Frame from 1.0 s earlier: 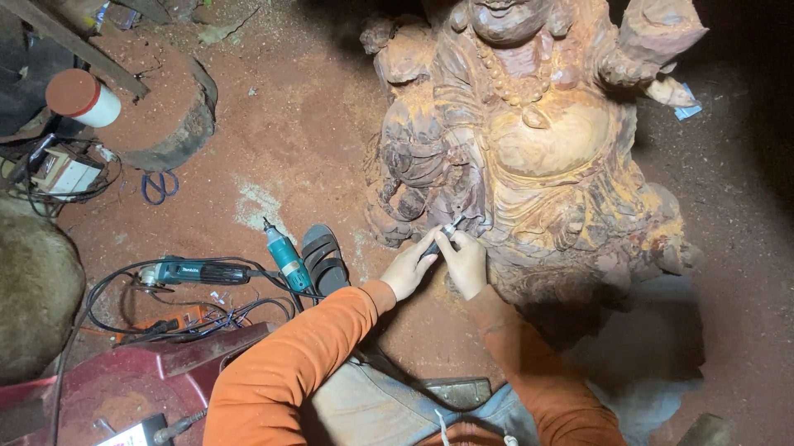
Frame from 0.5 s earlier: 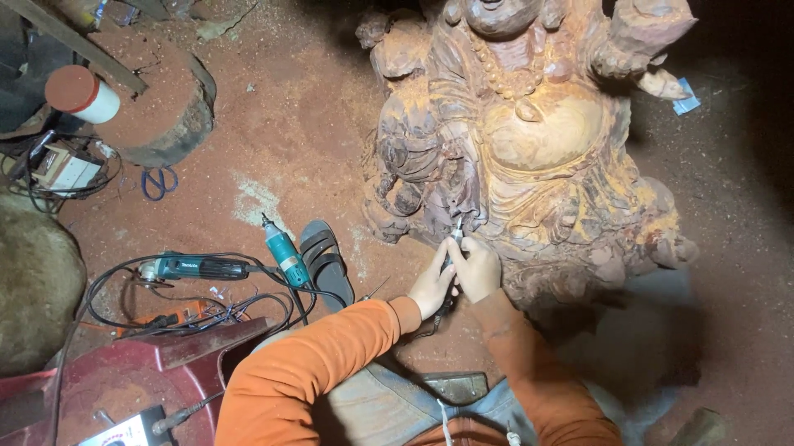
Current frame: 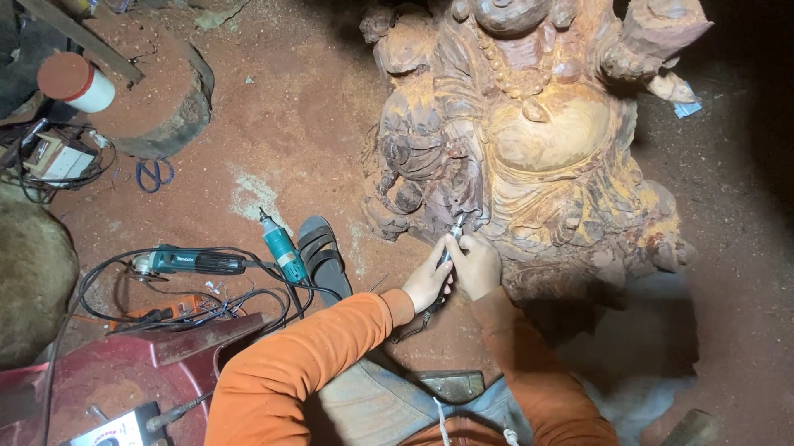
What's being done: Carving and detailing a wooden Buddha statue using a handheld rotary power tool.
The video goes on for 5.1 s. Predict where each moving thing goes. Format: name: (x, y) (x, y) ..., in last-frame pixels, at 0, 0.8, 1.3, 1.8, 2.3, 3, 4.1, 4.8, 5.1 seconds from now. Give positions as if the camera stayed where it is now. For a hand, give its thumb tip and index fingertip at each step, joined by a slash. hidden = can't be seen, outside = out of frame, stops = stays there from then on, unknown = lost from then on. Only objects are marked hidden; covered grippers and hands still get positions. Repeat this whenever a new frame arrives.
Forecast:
left hand: (449, 261)/(446, 237) (444, 258)/(444, 235) (443, 257)/(444, 231) (443, 255)/(448, 226) (440, 257)/(446, 227) (442, 259)/(447, 228) (449, 253)/(452, 222) stops
right hand: (446, 239)/(453, 252) (448, 237)/(454, 249) (448, 237)/(452, 243) (447, 237)/(448, 238) (443, 237)/(446, 240) (444, 241)/(448, 238) (449, 235)/(451, 235) stops

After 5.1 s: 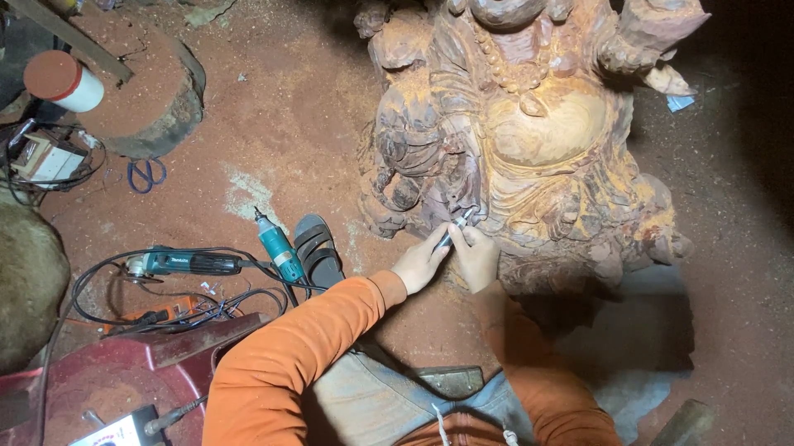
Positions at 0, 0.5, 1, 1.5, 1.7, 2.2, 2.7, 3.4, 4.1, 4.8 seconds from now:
slim rotary carving handpiece: (450, 235) (452, 245) (459, 245) (462, 245) (461, 244) (464, 242) (461, 242) (465, 246) (454, 243) (455, 242)
left hand: (445, 249)/(449, 224) (449, 259)/(448, 238) (470, 256)/(465, 232) (465, 256)/(460, 234) (466, 253)/(462, 233) (463, 256)/(464, 234) (460, 256)/(459, 233) (464, 261)/(461, 239) (452, 256)/(452, 232) (455, 257)/(455, 230)

